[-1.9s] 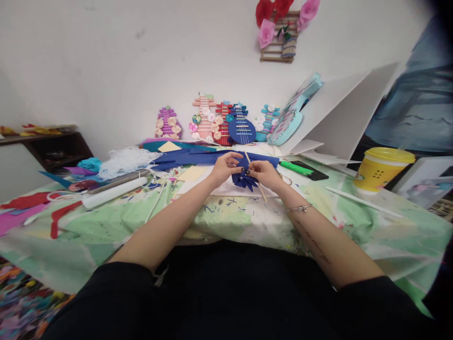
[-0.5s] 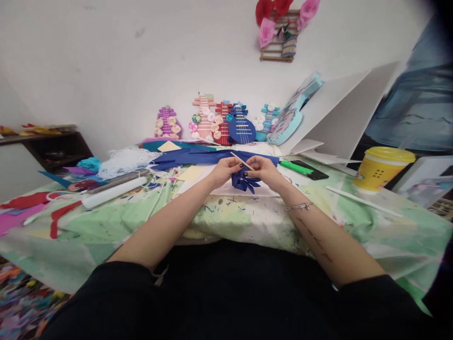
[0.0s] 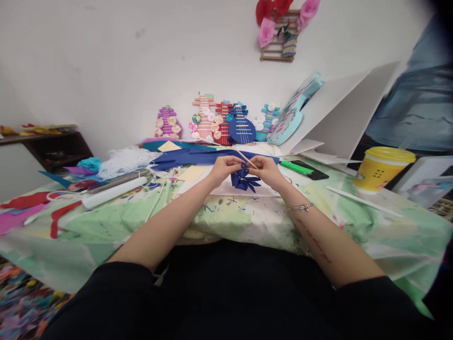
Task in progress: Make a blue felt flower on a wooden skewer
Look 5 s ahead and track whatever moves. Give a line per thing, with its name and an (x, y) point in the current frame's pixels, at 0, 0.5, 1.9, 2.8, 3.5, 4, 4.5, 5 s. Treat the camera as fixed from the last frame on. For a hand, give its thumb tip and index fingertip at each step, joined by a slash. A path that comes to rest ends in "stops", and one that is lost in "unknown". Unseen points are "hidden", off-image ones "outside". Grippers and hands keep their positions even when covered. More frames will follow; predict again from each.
wooden skewer: (253, 165) (250, 164) (252, 165) hidden (259, 176) (249, 170) stops
right hand: (244, 170)/(247, 167) (252, 163)/(252, 169) (250, 164)/(251, 171) (253, 170)/(245, 170) (254, 164)/(250, 163) (250, 174)/(245, 167) (246, 174)/(245, 169) (246, 170)/(247, 168)

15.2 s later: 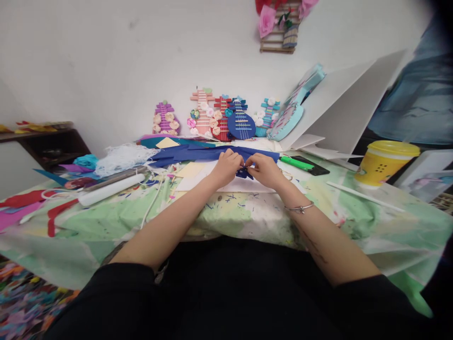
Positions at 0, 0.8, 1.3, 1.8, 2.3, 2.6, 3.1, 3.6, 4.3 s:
left hand: (240, 165)/(241, 166) (233, 165)/(241, 162) stops

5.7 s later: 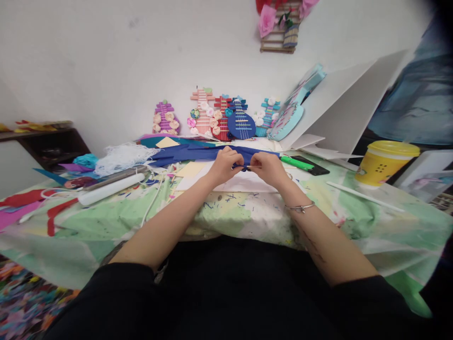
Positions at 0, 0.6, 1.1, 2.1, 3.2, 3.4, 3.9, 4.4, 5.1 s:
blue felt flower: (245, 167) (249, 169) (253, 173) (255, 190) (241, 173) (240, 173) (248, 172) stops
wooden skewer: (254, 168) (267, 157) (256, 161) (258, 162) stops
left hand: (242, 166)/(241, 167) (244, 169)/(244, 170) (252, 173)/(248, 174) (247, 171)/(247, 165) (243, 169)/(245, 164) (243, 169)/(245, 163) (244, 166)/(247, 162) (246, 168)/(244, 164) (244, 170)/(245, 160)
right hand: (251, 167)/(251, 167) (257, 159)/(257, 159) (249, 165)/(250, 164) (250, 165)/(248, 164) (252, 172)/(250, 169) (248, 173)/(248, 171) (248, 169)/(249, 168) stops

